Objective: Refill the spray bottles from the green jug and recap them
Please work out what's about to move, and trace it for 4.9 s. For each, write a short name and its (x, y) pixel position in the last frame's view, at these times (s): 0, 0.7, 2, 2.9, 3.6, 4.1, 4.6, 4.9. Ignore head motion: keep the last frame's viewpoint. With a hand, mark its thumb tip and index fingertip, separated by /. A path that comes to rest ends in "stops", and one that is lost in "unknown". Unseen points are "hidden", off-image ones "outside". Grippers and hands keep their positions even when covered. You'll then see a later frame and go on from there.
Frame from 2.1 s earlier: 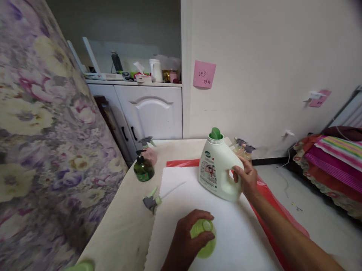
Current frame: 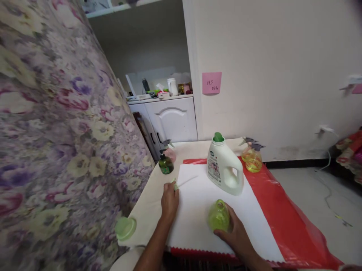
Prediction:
grey trigger spray head with tube: (174, 186) (179, 199) (182, 203) (177, 197) (176, 199) (173, 186) (210, 186) (222, 193)
left hand: (177, 191)/(177, 184) (183, 206)/(186, 205) (186, 200)/(187, 201) (176, 197)/(176, 198) (178, 199)/(177, 199) (179, 193)/(173, 190) (215, 195)/(203, 185) (224, 205)/(214, 191)

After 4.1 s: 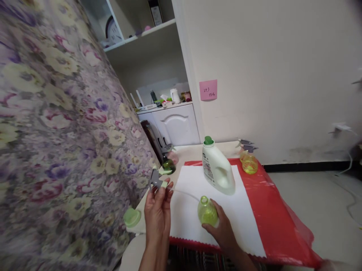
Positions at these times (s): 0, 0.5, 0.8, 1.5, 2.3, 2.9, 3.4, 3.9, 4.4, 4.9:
yellow-green translucent spray bottle: (208, 212) (208, 212) (208, 213) (209, 213) (209, 214) (207, 213) (211, 218) (214, 224) (210, 215) (213, 219)
grey trigger spray head with tube: (158, 181) (184, 181) (199, 189) (201, 193) (199, 193) (195, 190) (191, 187) (194, 188) (189, 189) (192, 190)
left hand: (165, 187)/(161, 185) (191, 190)/(185, 182) (204, 199)/(198, 188) (207, 203)/(202, 194) (206, 203)/(204, 194) (200, 203)/(200, 191) (198, 199)/(197, 189) (199, 202)/(200, 193) (196, 200)/(196, 190) (198, 204)/(199, 193)
right hand: (207, 224)/(212, 201) (207, 223)/(211, 200) (207, 224)/(211, 200) (207, 224)/(212, 200) (207, 225)/(211, 199) (206, 227)/(209, 197) (217, 224)/(212, 202) (216, 204)/(203, 215) (220, 203)/(206, 210) (219, 203)/(205, 218)

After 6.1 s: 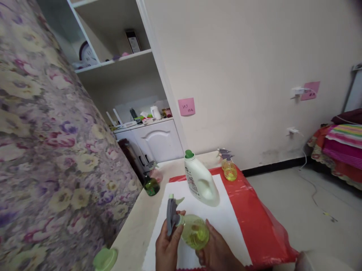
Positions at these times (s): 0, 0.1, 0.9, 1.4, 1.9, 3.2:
yellow-green translucent spray bottle: (195, 231) (195, 232) (200, 241) (195, 233) (199, 236) (217, 222)
grey trigger spray head with tube: (173, 215) (174, 215) (185, 211) (186, 206) (192, 213) (214, 199)
left hand: (181, 224)/(180, 213) (183, 223)/(180, 213) (197, 245)/(189, 213) (199, 233)/(190, 214) (201, 242)/(193, 221) (179, 234)/(182, 234)
right hand: (204, 218)/(190, 229) (204, 219)/(191, 229) (205, 222)/(197, 252) (205, 231)/(203, 225) (199, 248)/(201, 220) (215, 229)/(216, 206)

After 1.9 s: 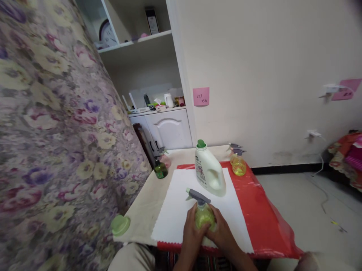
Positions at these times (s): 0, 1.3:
yellow-green translucent spray bottle: (204, 218) (222, 208)
grey trigger spray head with tube: (199, 197) (221, 188)
left hand: (206, 222)/(199, 204) (185, 213)/(187, 214)
right hand: (204, 227)/(207, 205) (220, 214)/(222, 195)

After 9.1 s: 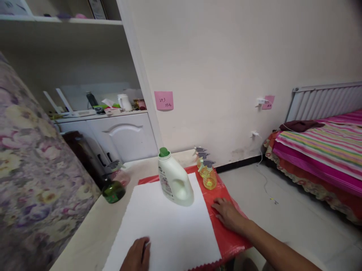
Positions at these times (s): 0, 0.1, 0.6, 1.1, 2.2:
right hand: (218, 216)/(211, 210) (220, 218)/(212, 212) (226, 240)/(218, 235) (230, 260)/(218, 248) outside/(192, 260)

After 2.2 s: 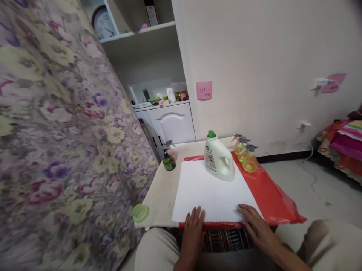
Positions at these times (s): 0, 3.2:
left hand: (198, 231)/(204, 213) (203, 199)/(196, 189)
right hand: (244, 222)/(238, 210) (226, 214)/(220, 204)

